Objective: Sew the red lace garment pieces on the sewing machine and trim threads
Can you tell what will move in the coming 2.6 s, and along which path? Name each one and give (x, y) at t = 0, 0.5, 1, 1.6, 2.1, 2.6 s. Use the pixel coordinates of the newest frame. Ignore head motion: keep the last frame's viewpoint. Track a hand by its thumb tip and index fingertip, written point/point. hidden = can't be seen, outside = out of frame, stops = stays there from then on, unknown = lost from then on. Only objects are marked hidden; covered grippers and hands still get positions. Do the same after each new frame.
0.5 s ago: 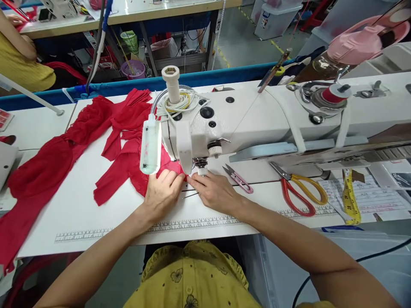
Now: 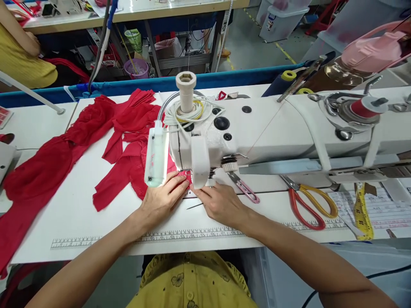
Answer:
left hand: (182, 189)/(189, 181) (182, 183)/(186, 180) (182, 179)/(182, 180) (180, 184)/(186, 183) stops
right hand: (205, 194)/(193, 189) (205, 191)/(191, 184) (203, 191)/(192, 186) (204, 194)/(198, 196) (206, 194)/(195, 194) (208, 198)/(200, 198)

